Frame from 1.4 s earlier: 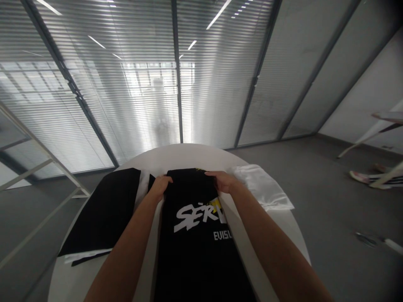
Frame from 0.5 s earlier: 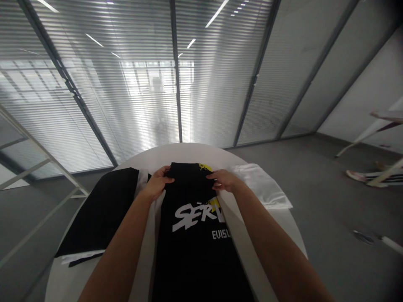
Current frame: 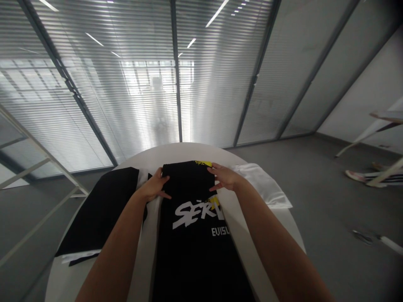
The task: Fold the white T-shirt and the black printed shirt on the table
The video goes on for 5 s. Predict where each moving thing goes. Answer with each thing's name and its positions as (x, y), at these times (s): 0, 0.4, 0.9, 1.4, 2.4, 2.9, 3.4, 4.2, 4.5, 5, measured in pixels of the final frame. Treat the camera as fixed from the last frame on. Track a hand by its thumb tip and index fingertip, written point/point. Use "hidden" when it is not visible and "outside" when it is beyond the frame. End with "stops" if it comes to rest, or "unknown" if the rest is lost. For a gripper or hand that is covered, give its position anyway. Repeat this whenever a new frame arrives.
black T-shirt with white and yellow print: (195, 232) (195, 229) (196, 228) (198, 240) (198, 243) (200, 250) (198, 250) (199, 251) (197, 249) (193, 231)
left hand: (172, 177)/(171, 170) (170, 178)/(170, 168) (170, 177)/(172, 170) (162, 192)/(168, 187) unknown
right hand: (206, 169)/(205, 166) (208, 166)/(206, 164) (212, 167)/(207, 164) (217, 188)/(212, 185) (208, 191)/(203, 192) (201, 209)/(200, 193) (214, 197)/(218, 195) (215, 200)/(211, 193) (215, 197)/(216, 184) (216, 190)/(218, 183)

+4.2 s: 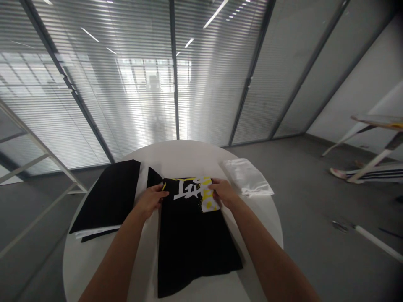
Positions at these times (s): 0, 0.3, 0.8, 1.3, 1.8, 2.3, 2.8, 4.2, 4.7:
black T-shirt with white and yellow print: (194, 229) (193, 226) (189, 211) (188, 204) (188, 211) (188, 211) (188, 210) (187, 202) (188, 205)
right hand: (209, 187)/(205, 182) (208, 184)/(210, 175) (209, 178)/(212, 173) (211, 184)/(208, 177) (218, 191)/(211, 193) (191, 196)/(191, 185) (201, 195)/(202, 186) (203, 208)/(205, 208) (199, 190)/(199, 196)

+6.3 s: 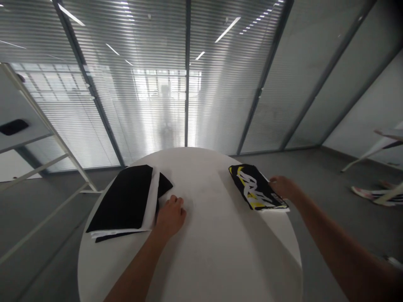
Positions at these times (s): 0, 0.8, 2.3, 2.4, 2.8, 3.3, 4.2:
black shirt with gray Nike print: (125, 199) (125, 199) hidden (176, 179) (193, 173) (207, 179) (197, 200)
right hand: (264, 179)/(268, 181) (205, 198)/(203, 194) (211, 180)/(204, 178) (213, 172)/(205, 170) (215, 175)/(212, 171) (228, 117)/(223, 122) (212, 182)/(209, 166)

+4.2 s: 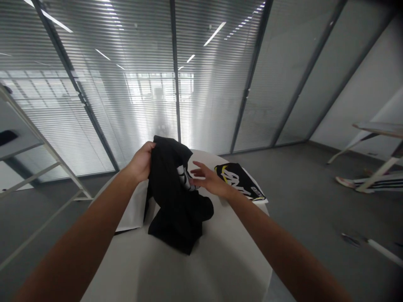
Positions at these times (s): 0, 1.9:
black shirt with gray Nike print: (176, 197) (166, 227)
left hand: (159, 146)/(165, 149) (151, 185)/(152, 178)
right hand: (192, 180)/(191, 166) (203, 204)/(199, 191)

